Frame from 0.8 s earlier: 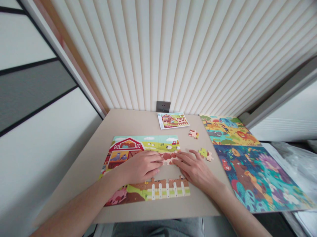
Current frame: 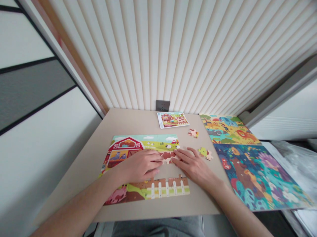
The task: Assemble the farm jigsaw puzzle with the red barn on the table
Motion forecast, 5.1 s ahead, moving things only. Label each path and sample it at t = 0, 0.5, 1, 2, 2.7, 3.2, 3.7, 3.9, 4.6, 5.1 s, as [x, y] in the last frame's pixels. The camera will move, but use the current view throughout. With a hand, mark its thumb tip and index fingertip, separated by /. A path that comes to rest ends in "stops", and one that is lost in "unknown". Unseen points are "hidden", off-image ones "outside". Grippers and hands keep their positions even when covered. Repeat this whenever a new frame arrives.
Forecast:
pale pink cow-body puzzle piece with brown patch: [172, 157] [174, 158] [175, 158] [174, 158] [174, 158] [175, 157] [175, 157] [175, 157] [175, 157] [180, 159]
left hand: [159, 171]/[165, 166] [168, 160]/[174, 156] [166, 161]/[175, 154] [166, 160]/[174, 154] [166, 160]/[175, 154] [166, 160]/[174, 153] [166, 160]/[173, 154] [166, 160]/[175, 153] [166, 160]/[175, 154] [166, 159]/[173, 153]
right hand: [180, 164]/[172, 160] [178, 164]/[173, 156] [180, 164]/[175, 157] [181, 163]/[175, 157] [179, 166]/[175, 159] [180, 165]/[175, 160] [181, 165]/[174, 159] [181, 164]/[174, 159] [179, 164]/[173, 159] [184, 166]/[180, 152]

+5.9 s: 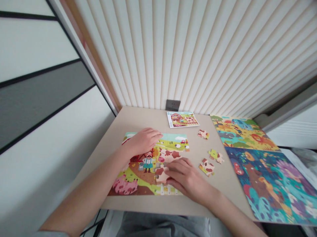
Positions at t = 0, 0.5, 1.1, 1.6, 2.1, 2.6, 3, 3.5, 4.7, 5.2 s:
pale pink cow-body puzzle piece with brown patch: [162, 175] [163, 172] [187, 170] [188, 159] [184, 157] [198, 145] stops
pink cow puzzle piece with yellow corner: [203, 134] [203, 134] [203, 134] [203, 134] [203, 134] [203, 134] [203, 134] [183, 155] stops
left hand: [157, 140]/[163, 138] [159, 143]/[164, 141] [161, 145]/[165, 143] [166, 152]/[172, 149] [171, 160]/[177, 158] [171, 160]/[178, 157] [171, 160]/[179, 157] [171, 160]/[178, 157] [172, 165]/[184, 162] [171, 165]/[183, 162]
right hand: [168, 183]/[164, 174] [166, 182]/[165, 173] [188, 179]/[191, 173] [194, 167]/[189, 160] [194, 161]/[183, 156] [205, 153]/[196, 147] [204, 137]/[203, 132] [190, 161]/[184, 157] [189, 162]/[180, 155] [191, 162]/[186, 152]

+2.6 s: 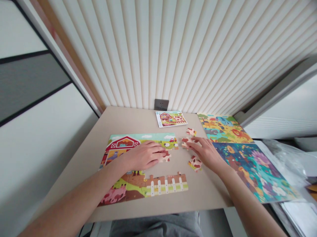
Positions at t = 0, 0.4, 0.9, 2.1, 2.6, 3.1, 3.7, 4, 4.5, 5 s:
pink cow puzzle piece with yellow corner: [191, 132] [191, 132] [172, 154] [174, 153] [174, 154] [197, 137] [193, 135] stops
left hand: [161, 160]/[168, 156] [161, 160]/[168, 156] [160, 160]/[168, 156] [162, 165]/[174, 160] [161, 165]/[173, 160] [161, 165]/[172, 158] [144, 159]/[153, 158] [112, 164]/[121, 152] [112, 166]/[119, 151] [119, 164]/[126, 150]
right hand: [192, 149]/[185, 145] [192, 134]/[190, 130] [180, 159]/[173, 155] [179, 160]/[170, 154] [180, 160]/[175, 150] [198, 144]/[198, 136] [196, 139]/[194, 135] [189, 149]/[188, 142] [199, 161]/[197, 154] [193, 172]/[193, 159]

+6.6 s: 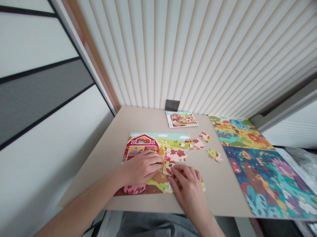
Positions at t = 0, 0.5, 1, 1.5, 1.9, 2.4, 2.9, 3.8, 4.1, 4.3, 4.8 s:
brown-spotted cow puzzle piece with green edge: [169, 170] [169, 171] [170, 174] [168, 171] [167, 169] [168, 169] [168, 169] [168, 170] [168, 170] [171, 170] [194, 164]
left hand: [159, 171]/[165, 169] [158, 170]/[164, 168] [155, 165]/[162, 163] [155, 166]/[161, 164] [155, 170]/[162, 170] [154, 170]/[160, 170] [155, 172]/[160, 172] [157, 172]/[161, 172] [157, 172]/[161, 172] [156, 172]/[163, 172] [155, 170]/[162, 171]
right hand: [172, 177]/[170, 169] [170, 179]/[171, 169] [172, 184]/[171, 171] [165, 177]/[169, 167] [168, 175]/[168, 167] [173, 175]/[170, 169] [172, 178]/[166, 171] [174, 176]/[170, 170] [175, 176]/[170, 169] [180, 174]/[175, 168] [203, 163]/[201, 158]

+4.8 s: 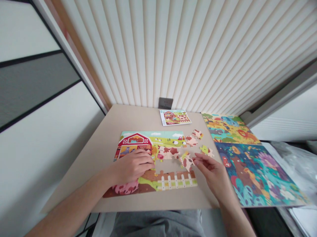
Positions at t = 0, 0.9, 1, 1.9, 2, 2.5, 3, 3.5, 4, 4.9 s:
brown-spotted cow puzzle piece with green edge: [186, 161] [192, 159] [192, 159] [194, 156] [193, 156] [196, 158] [197, 154] [190, 153] [195, 161] [191, 156]
left hand: [148, 169]/[155, 169] [147, 167]/[154, 169] [147, 167]/[154, 169] [147, 168]/[153, 169] [147, 168]/[153, 169] [146, 167]/[154, 169] [146, 167]/[153, 169] [147, 165]/[154, 166] [145, 162]/[153, 160] [142, 161]/[152, 152]
right hand: [195, 160]/[194, 155] [199, 159]/[198, 155] [199, 160]/[198, 156] [194, 161]/[195, 151] [195, 160]/[195, 151] [196, 156]/[194, 148] [201, 154]/[203, 149] [193, 155]/[192, 148] [196, 153]/[193, 154] [196, 162]/[191, 147]

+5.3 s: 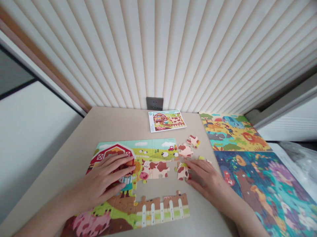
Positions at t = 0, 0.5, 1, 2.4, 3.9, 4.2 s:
pale pink cow-body puzzle piece with brown patch: [185, 151] [185, 151] [185, 151] [185, 151] [191, 151] [153, 189]
brown-spotted cow puzzle piece with green edge: [184, 171] [183, 169] [183, 180] [172, 169] [170, 173] [170, 173]
right hand: [190, 179]/[183, 161] [189, 177]/[184, 158] [187, 186]/[181, 168] [177, 174]/[170, 169] [190, 158]/[192, 144] [160, 196]/[154, 177]

